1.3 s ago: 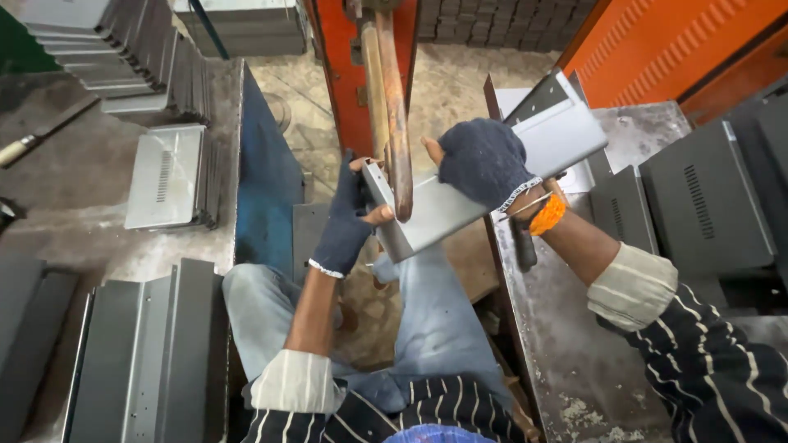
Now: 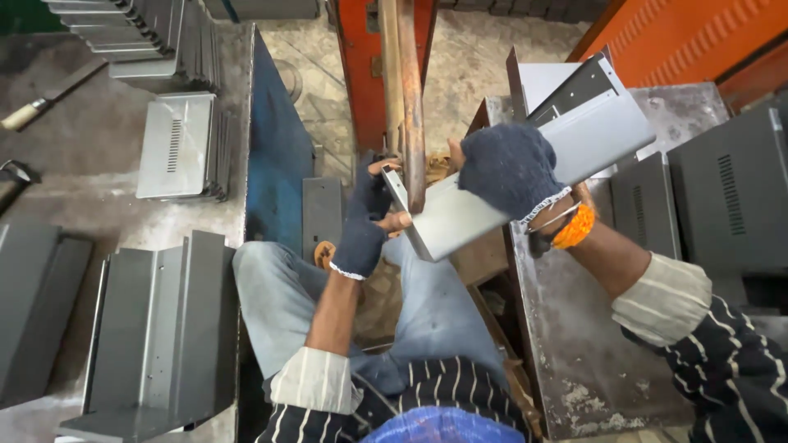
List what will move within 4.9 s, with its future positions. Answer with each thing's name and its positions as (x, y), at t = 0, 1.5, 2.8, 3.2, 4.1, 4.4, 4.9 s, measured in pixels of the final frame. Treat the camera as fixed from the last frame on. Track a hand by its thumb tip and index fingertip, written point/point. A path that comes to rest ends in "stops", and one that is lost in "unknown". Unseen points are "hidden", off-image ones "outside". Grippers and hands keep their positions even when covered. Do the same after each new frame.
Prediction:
grey sheet-metal box with vented ends: (523, 166) (465, 217) (268, 161) (275, 162) (275, 163) (276, 165) (286, 138)
left hand: (412, 219)/(394, 165) (295, 198)/(332, 183) (371, 129)/(351, 142) (365, 142)/(352, 152) (372, 151)/(356, 153) (370, 148)/(358, 152) (378, 121)/(366, 122)
right hand: (453, 153)/(477, 169) (428, 180)/(455, 194) (404, 220)/(430, 149) (407, 214)/(427, 151) (408, 210)/(428, 151) (410, 217)/(432, 153) (437, 151)/(434, 119)

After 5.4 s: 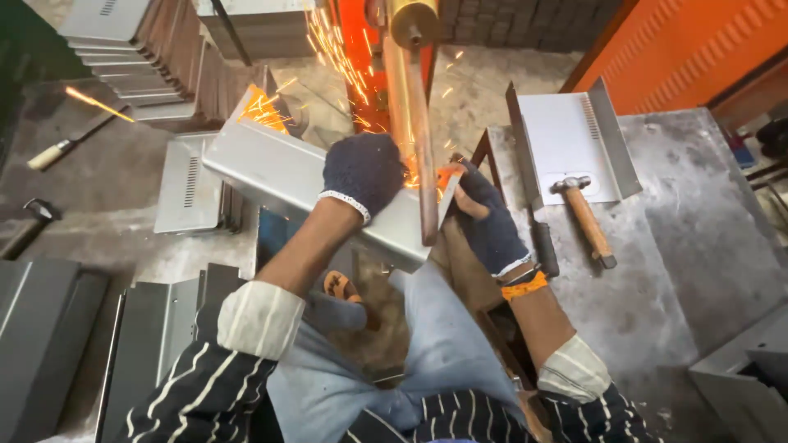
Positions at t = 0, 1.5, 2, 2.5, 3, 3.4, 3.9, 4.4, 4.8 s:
grey sheet-metal box with vented ends: (323, 185) (529, 329) (749, 222) (744, 235) (688, 229) stops
grey folded metal chassis with keyholes: (185, 320) (185, 320) (185, 320) (185, 320) (185, 320) (188, 373) hidden (731, 188) (532, 221)
left hand: (400, 166)/(389, 167) (679, 357)/(643, 369) (662, 324)/(654, 304) (534, 282)/(550, 270) (271, 290)/(220, 283) (211, 345)/(180, 329) (232, 361)/(216, 284) (572, 305)/(562, 281) (470, 276)/(464, 257)
right hand: (455, 190)/(446, 164) (702, 240)/(688, 290) (696, 197)/(714, 201) (646, 221)/(662, 206) (335, 308)/(329, 297) (315, 350)/(291, 320) (310, 352)/(306, 270) (585, 277)/(566, 266) (486, 268)/(474, 254)

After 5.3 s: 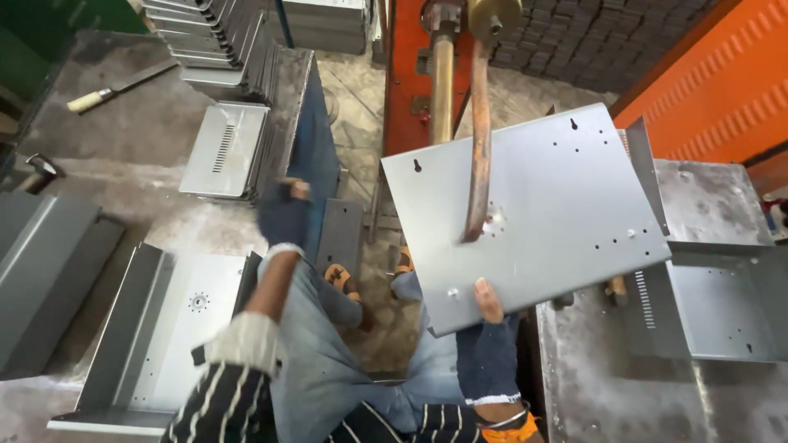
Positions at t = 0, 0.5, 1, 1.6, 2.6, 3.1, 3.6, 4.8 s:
small vented metal end plate: (224, 149) (224, 149) (224, 149) (223, 150) (201, 164) (280, 188) (319, 169) (399, 261)
left hand: (302, 184)/(297, 184) (222, 199)/(203, 217) (228, 190)/(207, 210) (228, 187)/(218, 199) (197, 195)/(179, 178) (274, 230)/(272, 215) (319, 233)/(305, 207) (380, 253)/(410, 274)
right hand: (486, 300)/(482, 282) (477, 379)/(490, 356) (488, 288)/(483, 280) (489, 281)/(483, 271) (488, 285)/(475, 276) (487, 303)/(481, 280) (462, 317)/(477, 288) (491, 287)/(482, 275)

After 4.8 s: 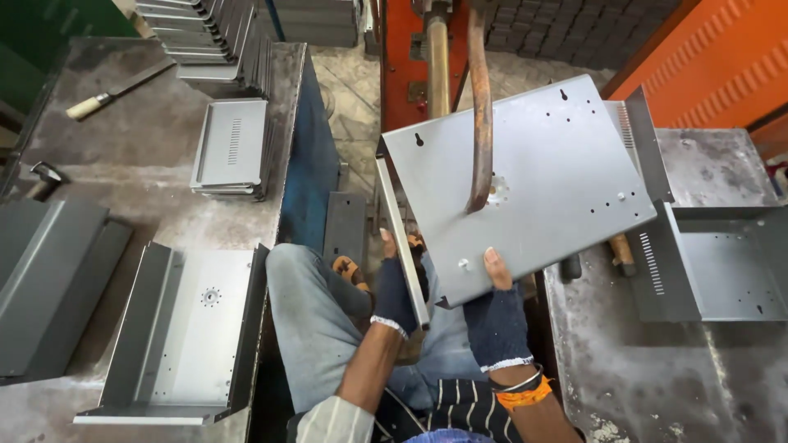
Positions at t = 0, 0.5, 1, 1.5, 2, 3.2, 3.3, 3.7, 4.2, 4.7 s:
grey folded metal chassis with keyholes: (517, 191) (520, 183) (510, 166) (523, 161) (522, 157) (529, 123) (531, 122) (536, 123) (486, 166) (508, 141)
small vented metal end plate: (403, 242) (399, 232) (403, 209) (401, 223) (407, 202) (421, 158) (422, 158) (427, 167) (447, 262) (484, 245)
left hand: (383, 234)/(414, 253) (383, 211)/(414, 226) (437, 268)/(388, 198) (392, 242)/(395, 213) (414, 220)/(395, 192) (463, 233)/(412, 151) (464, 234)/(412, 151) (469, 244)/(413, 160) (374, 215)/(379, 175) (415, 210)/(429, 194)
right hand: (494, 257)/(484, 247) (478, 295)/(484, 255) (494, 248)/(483, 232) (484, 256)/(491, 232) (486, 261)/(490, 230) (506, 182)/(493, 180) (506, 183)/(497, 173) (507, 197)/(493, 217) (541, 223)/(524, 221) (582, 188)/(562, 184)

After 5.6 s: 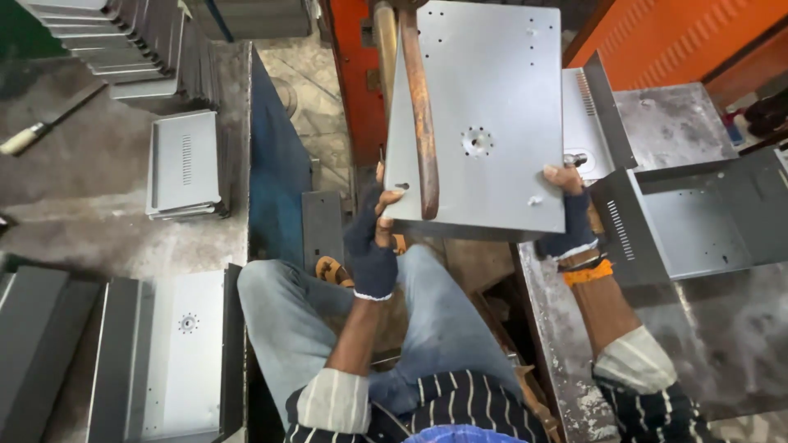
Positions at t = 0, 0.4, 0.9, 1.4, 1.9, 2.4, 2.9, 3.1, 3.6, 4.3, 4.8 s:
grey folded metal chassis with keyholes: (475, 121) (478, 100) (485, 102) (430, 105) (400, 108) (372, 110) (444, 164) (462, 194) (538, 179) (537, 170) (532, 166)
small vented metal end plate: (465, 231) (479, 212) (482, 216) (442, 217) (393, 221) (362, 218) (393, 231) (391, 218) (421, 219) stops
left hand: (386, 212)/(395, 194) (399, 206)/(407, 182) (416, 222)/(402, 176) (370, 225)/(346, 190) (309, 220)/(323, 227) (281, 216)/(298, 225) (385, 202)/(351, 197) (410, 183)/(373, 158) (435, 221)/(407, 165) (428, 225)/(405, 173) (431, 222)/(406, 172)
right hand: (552, 175)/(536, 168) (560, 137)/(531, 134) (564, 138)/(531, 132) (511, 141)/(486, 139) (479, 154)/(465, 150) (446, 152)/(436, 151) (496, 197)/(533, 163) (456, 169)/(455, 145) (467, 148)/(493, 171) (467, 154)/(494, 169) (466, 147)/(488, 163)

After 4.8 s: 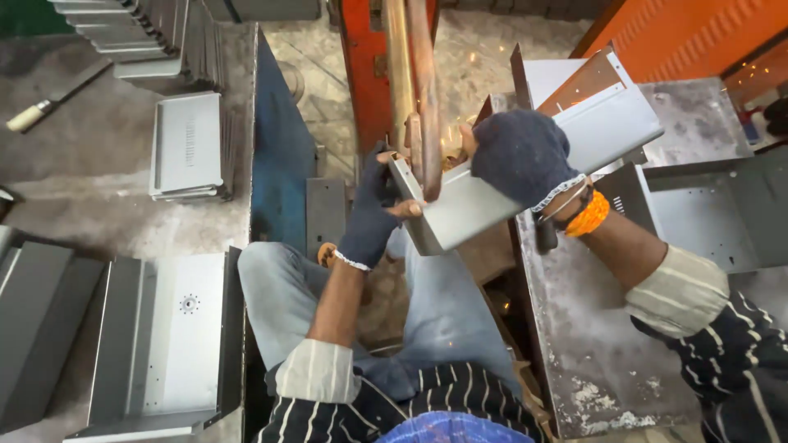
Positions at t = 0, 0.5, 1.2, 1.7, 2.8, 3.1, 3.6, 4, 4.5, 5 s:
grey folded metal chassis with keyholes: (529, 158) (522, 145) (492, 255) (350, 215) (295, 162) (297, 158) (300, 158) (298, 160) (307, 147) (320, 138)
small vented metal end plate: (412, 207) (408, 192) (383, 247) (425, 261) (441, 186) (443, 183) (443, 182) (439, 179) (441, 168) (447, 162)
left hand: (426, 209)/(404, 158) (363, 162)/(391, 136) (281, 231)/(312, 217) (305, 227)/(297, 234) (373, 139)/(354, 153) (371, 135)/(349, 148) (371, 136)/(352, 147) (373, 139)/(354, 149) (381, 124)/(364, 123) (391, 113)/(376, 116)
right hand: (464, 135)/(486, 152) (457, 117)/(478, 134) (488, 180)/(480, 204) (538, 235)/(531, 223) (424, 214)/(443, 147) (423, 214)/(454, 139) (425, 208)/(453, 140) (424, 210)/(446, 144) (448, 161)/(452, 121) (455, 154)/(455, 123)

